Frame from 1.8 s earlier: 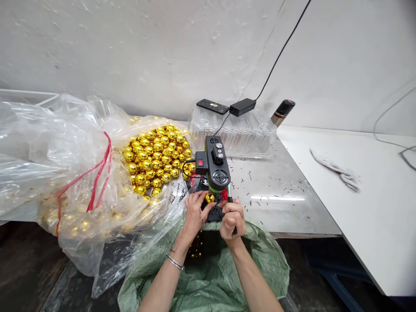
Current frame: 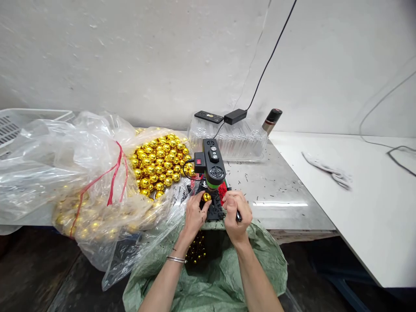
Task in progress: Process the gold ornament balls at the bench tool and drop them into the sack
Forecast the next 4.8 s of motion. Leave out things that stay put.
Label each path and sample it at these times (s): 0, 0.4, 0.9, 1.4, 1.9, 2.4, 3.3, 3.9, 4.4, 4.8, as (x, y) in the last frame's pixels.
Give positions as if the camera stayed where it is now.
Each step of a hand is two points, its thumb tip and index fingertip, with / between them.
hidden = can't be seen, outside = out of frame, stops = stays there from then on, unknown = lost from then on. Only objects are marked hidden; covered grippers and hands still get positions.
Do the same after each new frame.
black drill press lever: (239, 216) (238, 218) (234, 221) (231, 223) (241, 210) (237, 216) (236, 218) (235, 220) (231, 223) (236, 221)
gold ornament ball: (207, 197) (207, 199) (209, 197) (209, 197) (206, 200) (200, 256) hidden hidden hidden hidden
gold ornament ball: hidden hidden hidden hidden hidden hidden (199, 197) (209, 196) stops
left hand: (208, 200)/(207, 192) (208, 202)/(207, 194) (211, 202)/(209, 194) (211, 202)/(209, 194) (210, 202)/(206, 194) (174, 184)/(175, 176) (203, 196)/(202, 192) (209, 201)/(208, 194) stops
right hand: (230, 199)/(223, 209) (229, 200)/(223, 211) (228, 206)/(221, 214) (228, 212)/(220, 217) (233, 194)/(224, 202) (232, 199)/(223, 208) (229, 201)/(222, 211) (228, 205)/(222, 212) (226, 213)/(219, 217) (230, 205)/(223, 214)

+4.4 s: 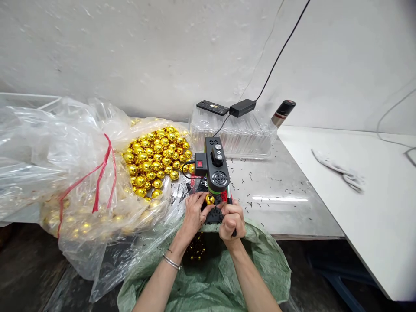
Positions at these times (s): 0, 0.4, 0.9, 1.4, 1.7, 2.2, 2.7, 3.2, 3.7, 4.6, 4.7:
black drill press lever: (234, 231) (240, 231) (244, 228) (243, 229) (243, 229) (241, 230) (241, 231) (240, 232) (236, 232) (247, 226) (251, 219)
gold ornament ball: (210, 199) (209, 201) (200, 272) hidden hidden hidden hidden hidden hidden hidden hidden
gold ornament ball: hidden hidden hidden (176, 176) (191, 193) (206, 197) (210, 198) (210, 197) (210, 198) (209, 199) (208, 202)
left hand: (211, 202)/(209, 194) (211, 202)/(210, 193) (182, 186)/(184, 177) (180, 178)/(178, 173) (193, 192)/(194, 187) (208, 200)/(207, 190) (211, 201)/(209, 193) (210, 202)/(210, 193) (209, 202)/(209, 194) (210, 202)/(208, 193) (209, 207)/(208, 198)
right hand: (229, 220)/(221, 222) (234, 213)/(226, 222) (235, 208)/(227, 219) (235, 209)/(225, 218) (235, 209)/(224, 218) (234, 210)/(225, 220) (233, 212)/(225, 222) (232, 211)/(225, 222) (230, 216)/(222, 222) (239, 205)/(229, 216) (241, 198)/(231, 210)

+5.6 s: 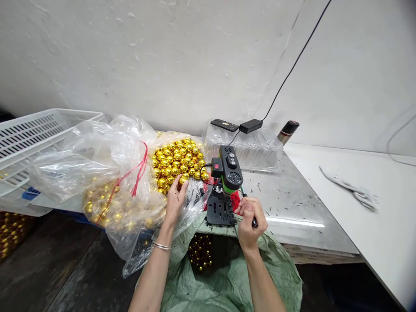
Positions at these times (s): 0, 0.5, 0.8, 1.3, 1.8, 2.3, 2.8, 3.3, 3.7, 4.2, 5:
black drill press lever: (254, 223) (254, 223) (254, 223) (247, 228) (243, 228) (260, 216) (256, 221) (255, 222) (255, 223) (244, 227) (252, 224)
gold ornament ball: (184, 180) (211, 201) (219, 203) (221, 204) (221, 203) (220, 220) hidden hidden hidden hidden hidden
gold ornament ball: hidden (194, 184) (194, 184) (194, 184) (194, 184) (194, 184) (197, 186) (219, 201) (223, 203) (222, 202) (208, 252)
left hand: (188, 181)/(185, 176) (215, 201)/(209, 197) (222, 206)/(219, 200) (225, 207)/(222, 200) (223, 208)/(222, 200) (224, 225)/(221, 209) (201, 186)/(200, 183) (220, 205)/(217, 196) (223, 208)/(221, 199) (223, 208)/(220, 199) (208, 209)/(209, 203)
right hand: (247, 204)/(239, 214) (246, 206)/(239, 216) (246, 206)/(239, 217) (242, 214)/(235, 220) (239, 217)/(232, 221) (251, 197)/(243, 209) (249, 203)/(239, 213) (247, 204)/(239, 213) (247, 206)/(238, 214) (241, 216)/(232, 220) (246, 208)/(237, 216)

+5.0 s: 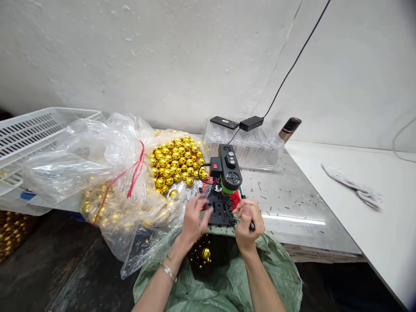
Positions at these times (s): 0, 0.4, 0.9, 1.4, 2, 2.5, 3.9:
black drill press lever: (252, 225) (252, 226) (256, 223) (257, 221) (245, 230) (244, 230) (255, 222)
gold ornament ball: (190, 182) (196, 182) (213, 200) (218, 202) (220, 204) (221, 203) hidden
gold ornament ball: hidden hidden (188, 176) (188, 176) (188, 176) (188, 176) (197, 195)
left hand: (207, 209)/(208, 203) (199, 184)/(199, 180) (216, 202)/(213, 195) (219, 207)/(218, 198) (220, 208)/(219, 199) (220, 207)/(218, 198) (197, 194)/(198, 189)
right hand: (245, 209)/(236, 217) (245, 208)/(236, 218) (248, 205)/(239, 214) (249, 202)/(241, 213) (242, 217)/(233, 222) (241, 217)/(233, 222) (247, 204)/(239, 214)

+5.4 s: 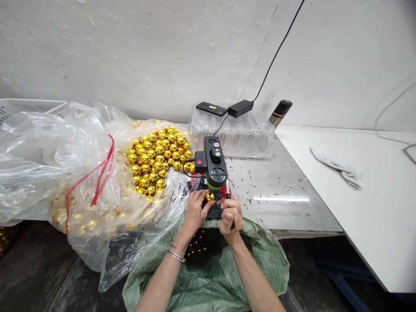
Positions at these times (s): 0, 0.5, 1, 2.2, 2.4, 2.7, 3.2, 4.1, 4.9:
black drill press lever: (232, 225) (246, 213) (243, 219) (240, 221) (240, 221) (238, 224) (227, 222) (241, 219) (241, 220)
gold ornament ball: (210, 196) (208, 200) (190, 274) hidden hidden hidden hidden hidden hidden
left hand: (210, 199)/(209, 192) (211, 203)/(210, 193) (175, 190)/(176, 181) (211, 198)/(208, 190) (213, 199)/(211, 190) (213, 198)/(211, 190) (212, 199)/(210, 191) (170, 186)/(172, 178) (184, 188)/(181, 180)
right hand: (230, 214)/(221, 217) (236, 195)/(227, 207) (234, 198)/(225, 208) (233, 202)/(225, 213) (232, 202)/(224, 212) (230, 207)/(223, 216) (225, 214)/(218, 218) (234, 200)/(225, 211) (234, 201)/(224, 212)

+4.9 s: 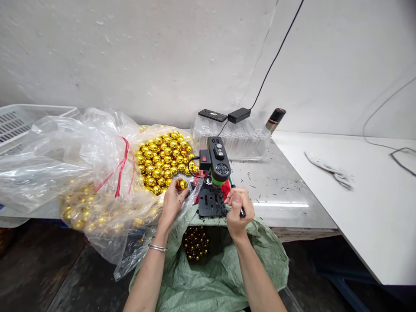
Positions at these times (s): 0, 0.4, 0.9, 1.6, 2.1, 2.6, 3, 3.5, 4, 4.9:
black drill press lever: (242, 211) (244, 210) (244, 210) (247, 207) (240, 215) (234, 219) (236, 217) (244, 210) stops
gold ornament ball: (182, 185) (205, 193) (208, 193) (210, 194) (212, 196) (212, 196) (212, 196) (208, 221) hidden hidden
gold ornament ball: hidden hidden hidden hidden hidden hidden hidden hidden (173, 182) (209, 195)
left hand: (188, 187)/(184, 180) (207, 192)/(203, 189) (210, 196)/(207, 189) (211, 198)/(209, 190) (213, 199)/(211, 191) (213, 199)/(211, 191) (213, 198)/(211, 190) (205, 212)/(201, 199) (181, 181)/(177, 180) (210, 198)/(210, 190)
right hand: (236, 195)/(227, 205) (236, 193)/(229, 204) (237, 193)/(229, 204) (239, 189)/(231, 201) (234, 200)/(227, 209) (231, 208)/(223, 212) (234, 204)/(227, 212) (237, 192)/(228, 201) stops

